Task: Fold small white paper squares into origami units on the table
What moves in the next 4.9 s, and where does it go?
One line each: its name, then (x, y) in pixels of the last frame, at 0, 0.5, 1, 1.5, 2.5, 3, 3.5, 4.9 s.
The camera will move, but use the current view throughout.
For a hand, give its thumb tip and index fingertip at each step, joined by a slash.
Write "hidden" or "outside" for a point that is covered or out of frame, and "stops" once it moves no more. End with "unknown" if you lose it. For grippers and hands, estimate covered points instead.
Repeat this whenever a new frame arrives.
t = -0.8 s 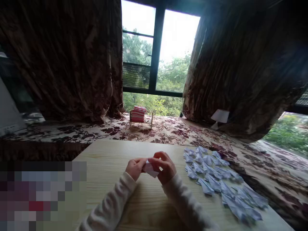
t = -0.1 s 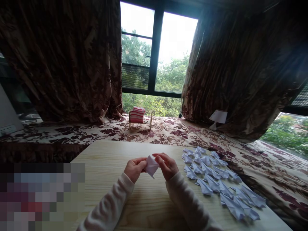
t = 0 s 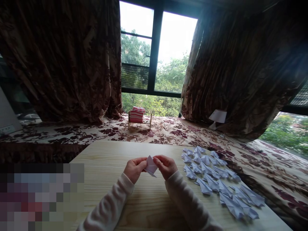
left hand: (149, 162)/(151, 159) (149, 160)/(149, 158) (149, 161)/(152, 157) (152, 161)/(154, 157) (151, 161)/(153, 163) (148, 157)/(147, 157) (155, 164)/(152, 172) (150, 162)/(149, 170)
right hand: (154, 157)/(152, 160) (157, 155)/(155, 157) (156, 157)/(155, 158) (157, 155)/(157, 159) (157, 154)/(154, 159) (160, 151)/(157, 163) (158, 156)/(158, 162) (170, 147)/(167, 152)

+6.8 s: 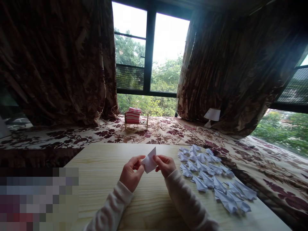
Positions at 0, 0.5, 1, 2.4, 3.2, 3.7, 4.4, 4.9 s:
white folded paper square: (150, 162) (145, 165) (147, 214) (146, 219) (149, 222) (151, 222) (149, 228) (152, 227)
left hand: (144, 164)/(146, 157) (140, 160)/(143, 162) (142, 198)/(138, 214) (137, 209)/(136, 198) (141, 216)/(145, 211) (144, 215)/(148, 215) (143, 218)/(146, 225) outside/(154, 222)
right hand: (153, 155)/(150, 159) (147, 166)/(145, 159) (154, 206)/(157, 218) (155, 212)/(155, 220) (156, 214)/(156, 223) (155, 214)/(156, 224) (155, 217)/(151, 220) (157, 220)/(152, 219)

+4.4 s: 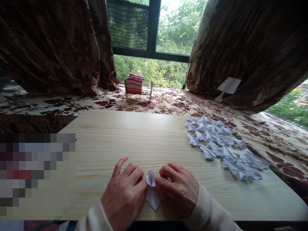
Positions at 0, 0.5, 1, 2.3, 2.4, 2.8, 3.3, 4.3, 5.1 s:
white folded paper square: (153, 191) (156, 190) (155, 188) (151, 183) (151, 183) (151, 185) (152, 184) (148, 182) (149, 182)
left hand: (146, 182)/(149, 187) (158, 204)/(158, 186) (149, 214)/(159, 193) (163, 217)/(158, 191) (162, 217)/(158, 193) unknown
right hand: (159, 181)/(154, 183) (161, 183)/(155, 181) (160, 182)/(156, 182) (155, 185)/(150, 181) (156, 185)/(151, 183) (155, 185)/(154, 186) (157, 191)/(155, 187) (152, 188)/(147, 181) (155, 182)/(155, 183)

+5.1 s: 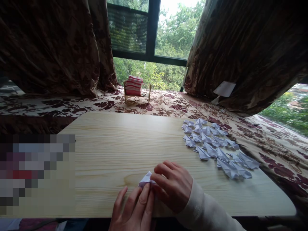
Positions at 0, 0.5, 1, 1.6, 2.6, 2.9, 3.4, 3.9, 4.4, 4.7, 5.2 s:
white folded paper square: (147, 180) (147, 180) (150, 182) (149, 184) (150, 190) (151, 189) (149, 190) (150, 189) (152, 190) (151, 192) (151, 186)
left hand: (155, 210)/(155, 192) (154, 210)/(156, 192) (158, 212)/(156, 192) (155, 207)/(157, 192) (151, 219)/(152, 196) (148, 199)/(151, 180) (142, 200)/(147, 185) (145, 200)/(149, 184) (151, 225)/(151, 192) (150, 227)/(151, 197) (153, 230)/(152, 200)
right hand: (152, 181)/(152, 182) (151, 182)/(153, 185) (153, 185)/(151, 183) (153, 183)/(149, 179) (157, 190)/(151, 181) (157, 189)/(151, 179) (160, 190)/(153, 183) (163, 197)/(153, 189) (161, 183)/(154, 177) (164, 201)/(161, 204) (158, 191)/(157, 179)

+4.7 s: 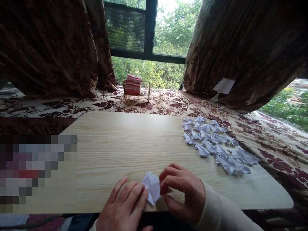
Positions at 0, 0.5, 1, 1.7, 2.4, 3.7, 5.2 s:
white folded paper square: (152, 187) (151, 181) (152, 179) (153, 179) (152, 179) (150, 183) (153, 184)
left hand: (151, 219)/(151, 191) (153, 222)/(153, 194) (153, 216)/(153, 189) (161, 205)/(153, 175) (159, 216)/(154, 181) (143, 167)/(144, 168) (144, 183)/(151, 177)
right hand: (163, 195)/(161, 197) (158, 186)/(157, 175) (160, 181)/(159, 168) (161, 176)/(158, 155) (158, 179)/(159, 184) (158, 180)/(157, 187) (159, 181)/(156, 189)

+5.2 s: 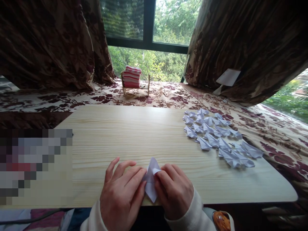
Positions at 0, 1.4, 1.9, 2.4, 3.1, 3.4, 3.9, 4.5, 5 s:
left hand: (143, 179)/(150, 172) (156, 209)/(157, 186) (160, 204)/(157, 184) (155, 204)/(155, 186) (151, 212)/(156, 198) (155, 210)/(156, 191) (156, 207)/(156, 187) (155, 208)/(157, 188) (155, 209)/(156, 191)
right hand: (158, 177)/(156, 184) (160, 188)/(154, 185) (163, 183)/(153, 177) (158, 178)/(153, 179) (154, 174)/(154, 178) (155, 174)/(156, 180) (152, 176)/(152, 177) (162, 183)/(156, 177) (156, 178)/(151, 169)

